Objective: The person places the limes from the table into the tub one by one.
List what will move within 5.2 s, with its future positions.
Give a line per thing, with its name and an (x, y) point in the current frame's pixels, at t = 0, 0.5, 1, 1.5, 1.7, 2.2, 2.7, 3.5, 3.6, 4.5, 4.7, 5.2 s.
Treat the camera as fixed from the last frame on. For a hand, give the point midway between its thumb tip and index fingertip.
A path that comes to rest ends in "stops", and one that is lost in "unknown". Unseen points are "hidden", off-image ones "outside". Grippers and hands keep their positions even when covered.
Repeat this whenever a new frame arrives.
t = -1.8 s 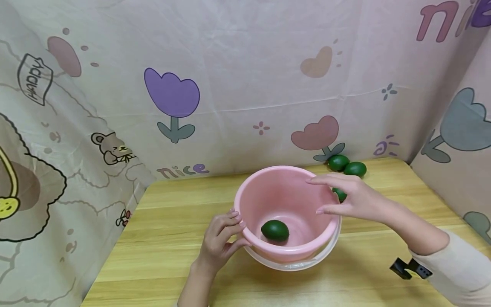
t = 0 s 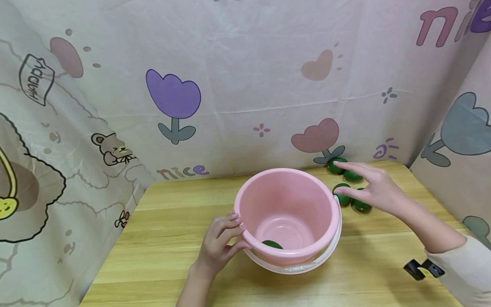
right hand: (333, 180) (340, 177) (345, 174) (349, 173) (351, 174) (355, 175) (359, 177) (361, 181) (361, 181) (361, 186) stops

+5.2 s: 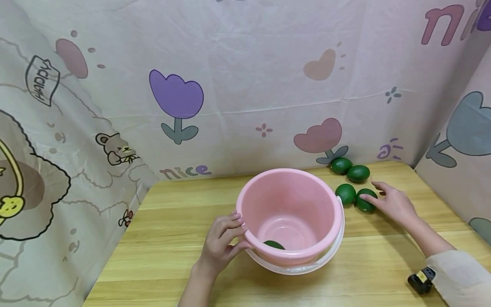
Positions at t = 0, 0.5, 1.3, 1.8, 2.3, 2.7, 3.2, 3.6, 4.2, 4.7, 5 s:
green lime: (367, 200) (367, 200) (366, 199) (366, 199) (368, 199) (372, 196) (381, 192) (385, 188) (384, 186) (377, 185) (374, 184)
right hand: (365, 190) (364, 193) (360, 196) (360, 195) (362, 196) (366, 195) (375, 191) (378, 186) (379, 185) (371, 183) (368, 183)

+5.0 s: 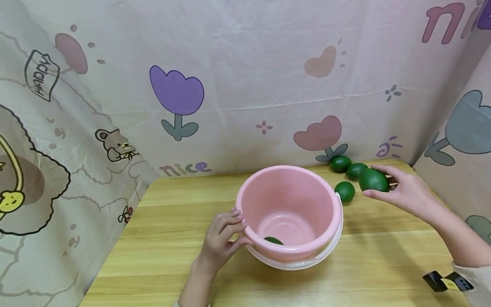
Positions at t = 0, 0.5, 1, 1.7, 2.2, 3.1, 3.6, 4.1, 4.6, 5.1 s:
green lime: (374, 182) (371, 181) (361, 178) (335, 182) (312, 190) (307, 237) stops
right hand: (368, 181) (364, 181) (355, 178) (325, 181) (303, 190) (307, 183) (312, 173) (319, 166) (328, 159) (334, 157)

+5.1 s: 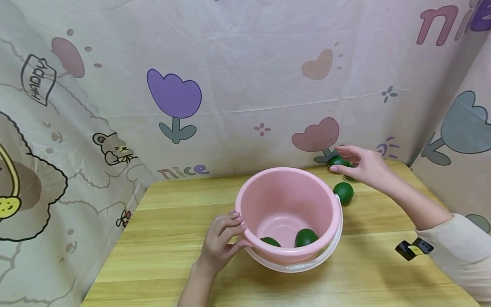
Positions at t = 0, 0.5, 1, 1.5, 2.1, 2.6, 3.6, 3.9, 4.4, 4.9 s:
right hand: (331, 158) (334, 162) (334, 166) (335, 171) (336, 180) (336, 184) (336, 187) (337, 187) stops

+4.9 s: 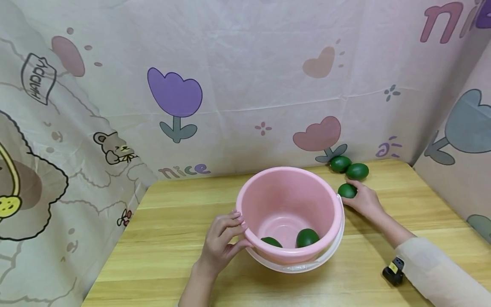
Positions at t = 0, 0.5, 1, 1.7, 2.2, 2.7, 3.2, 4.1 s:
green lime: (348, 192) (348, 195) (350, 196) (355, 192) (357, 193) (360, 191) (359, 188) (356, 180)
right hand: (341, 190) (342, 195) (344, 194) (348, 191) (350, 190) (353, 188) (353, 184) (350, 177)

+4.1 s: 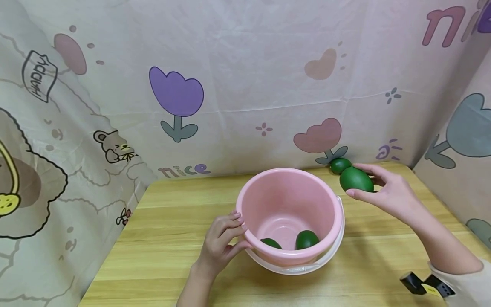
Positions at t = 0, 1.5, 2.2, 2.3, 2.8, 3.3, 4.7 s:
green lime: (357, 182) (324, 180) (308, 183) (306, 184) (271, 222) stops
right hand: (350, 179) (314, 178) (297, 184) (296, 183) (299, 176) (303, 170) (323, 153)

